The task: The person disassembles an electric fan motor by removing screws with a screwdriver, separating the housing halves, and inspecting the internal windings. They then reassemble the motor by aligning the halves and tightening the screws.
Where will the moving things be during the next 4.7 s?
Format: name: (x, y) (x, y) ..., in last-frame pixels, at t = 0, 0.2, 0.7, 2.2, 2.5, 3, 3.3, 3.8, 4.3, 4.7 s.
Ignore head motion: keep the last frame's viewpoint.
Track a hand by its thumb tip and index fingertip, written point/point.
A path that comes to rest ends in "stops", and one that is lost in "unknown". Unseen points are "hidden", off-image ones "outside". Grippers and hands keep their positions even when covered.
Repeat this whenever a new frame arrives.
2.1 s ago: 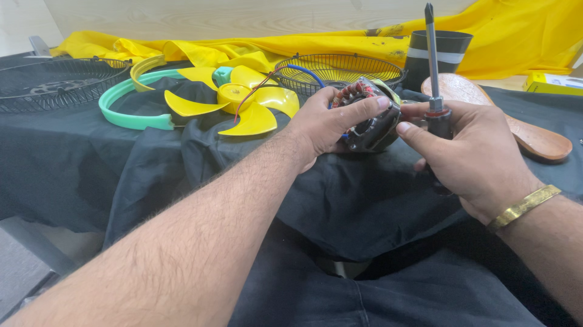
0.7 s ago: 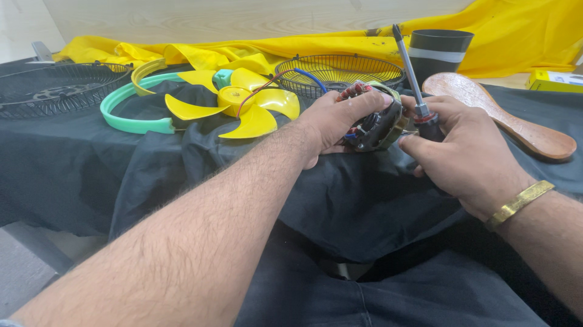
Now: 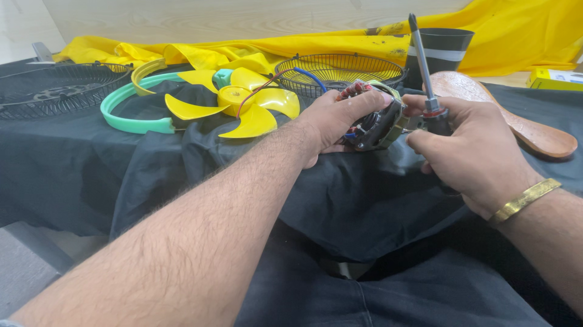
screwdriver with black and red handle: (433, 106) (442, 105) (445, 103) (432, 109) (435, 108) (436, 108) (432, 112) stops
left hand: (386, 100)/(356, 100) (384, 101)/(367, 103) (387, 103)/(360, 102) (387, 102)/(357, 100) (386, 103)/(363, 104) (386, 102)/(359, 102) (386, 103)/(366, 103) (385, 102)/(361, 103) (384, 101)/(357, 102) (384, 102)/(362, 103)
right hand: (407, 137)/(399, 103) (415, 140)/(406, 113) (418, 137)/(408, 113) (416, 146)/(402, 110) (419, 149)/(405, 117) (416, 146)/(401, 113) (414, 147)/(403, 98) (413, 148)/(402, 108) (418, 154)/(405, 117) (416, 154)/(408, 113)

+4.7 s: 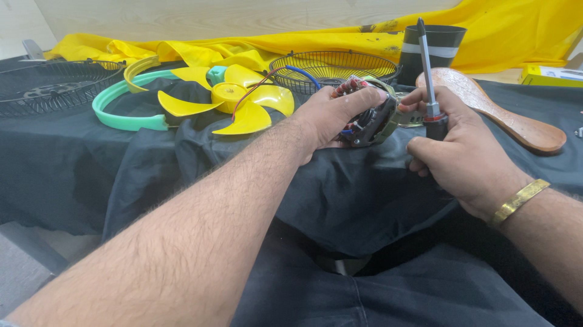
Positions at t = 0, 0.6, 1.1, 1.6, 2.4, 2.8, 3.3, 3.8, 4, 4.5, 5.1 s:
right hand: (413, 150)/(405, 109) (413, 151)/(409, 102) (413, 150)/(395, 112) (416, 150)/(401, 112) (407, 148)/(391, 107) (409, 148)/(397, 113) (408, 149)/(395, 98) (409, 149)/(402, 98) (408, 149)/(396, 112) (406, 151)/(397, 92) (403, 148)/(395, 91)

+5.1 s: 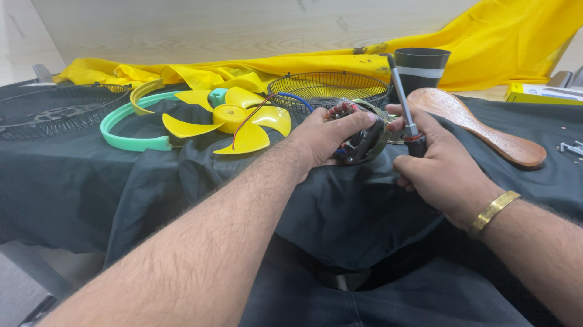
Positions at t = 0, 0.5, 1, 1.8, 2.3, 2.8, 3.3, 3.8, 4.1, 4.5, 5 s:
right hand: (394, 164)/(385, 111) (397, 168)/(388, 131) (392, 164)/(386, 131) (396, 167)/(387, 127) (397, 168)/(391, 117) (399, 169)/(385, 127) (398, 168)/(385, 125) (398, 169)/(385, 129) (397, 168)/(384, 127) (393, 158)/(387, 131) (398, 164)/(386, 125)

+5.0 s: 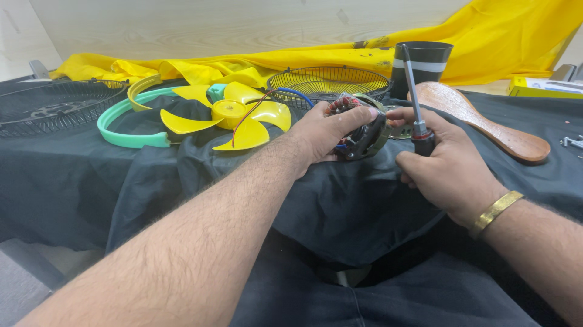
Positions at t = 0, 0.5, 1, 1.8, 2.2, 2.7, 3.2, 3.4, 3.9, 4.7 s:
fan motor with copper windings: (358, 127) (357, 128) (356, 128) (357, 129) (357, 128) (357, 128) (360, 127) (359, 124) (355, 123) (348, 120)
left hand: (375, 113)/(350, 111) (374, 115)/(349, 114) (373, 115)/(347, 112) (374, 117)/(351, 113) (374, 115)/(350, 113) (374, 115)/(352, 113) (383, 127)/(344, 111) (380, 154)/(342, 108) (373, 153)/(335, 100) (364, 154)/(338, 108)
right hand: (398, 158)/(386, 119) (398, 162)/(385, 122) (399, 160)/(389, 120) (398, 162)/(388, 125) (398, 159)/(388, 122) (400, 159)/(385, 120) (400, 161)/(384, 121) (401, 161)/(387, 120) (400, 162)/(386, 124) (391, 168)/(377, 126)

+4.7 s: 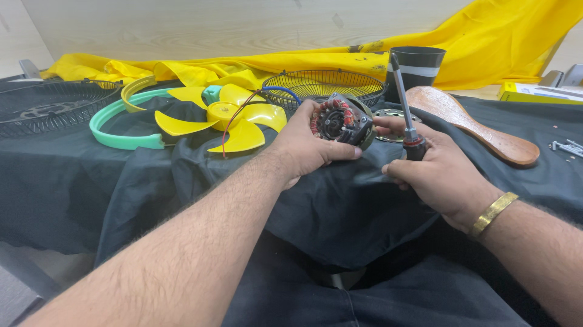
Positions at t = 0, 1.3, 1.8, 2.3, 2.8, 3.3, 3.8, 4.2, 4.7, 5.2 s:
fan motor with copper windings: (343, 124) (348, 124) (347, 123) (348, 123) (349, 124) (327, 115) (330, 111) stops
screwdriver with black and red handle: (411, 135) (408, 132) (409, 133) (410, 134) (409, 133) (415, 126) (424, 133) (410, 136) stops
left hand: (358, 157)/(333, 111) (361, 160)/(326, 110) (361, 156)/(324, 111) (363, 157)/(326, 114) (363, 162)/(326, 109) (341, 148)/(302, 104) (357, 135)/(303, 96) (359, 139)/(298, 98) stops
right hand: (385, 172)/(371, 130) (385, 171)/(376, 131) (387, 172)/(376, 132) (388, 169)/(378, 125) (387, 171)/(375, 130) (390, 159)/(397, 129) (428, 157)/(446, 137) (426, 163)/(425, 135) (420, 164)/(422, 137) (420, 163)/(420, 137)

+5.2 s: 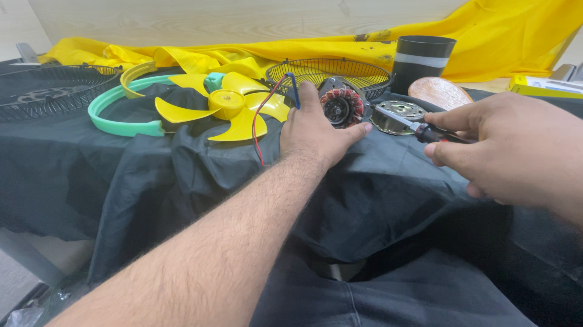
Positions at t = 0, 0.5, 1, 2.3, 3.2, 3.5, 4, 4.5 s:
screwdriver with black and red handle: (418, 129) (416, 130) (414, 127) (421, 130) (421, 143) (422, 139) (422, 143) (424, 136)
left hand: (368, 132)/(308, 87) (368, 133)/(309, 85) (368, 134)/(309, 80) (358, 129)/(323, 92) (355, 132)/(318, 87) (359, 130)/(314, 86) (358, 130)/(314, 89) (354, 130)/(324, 89)
right hand: (431, 155)/(432, 130) (427, 155)/(428, 129) (444, 169)/(440, 126) (431, 144)/(436, 148) (451, 145)/(443, 159) (449, 133)/(430, 154) (434, 162)/(447, 163) (443, 131)/(442, 155)

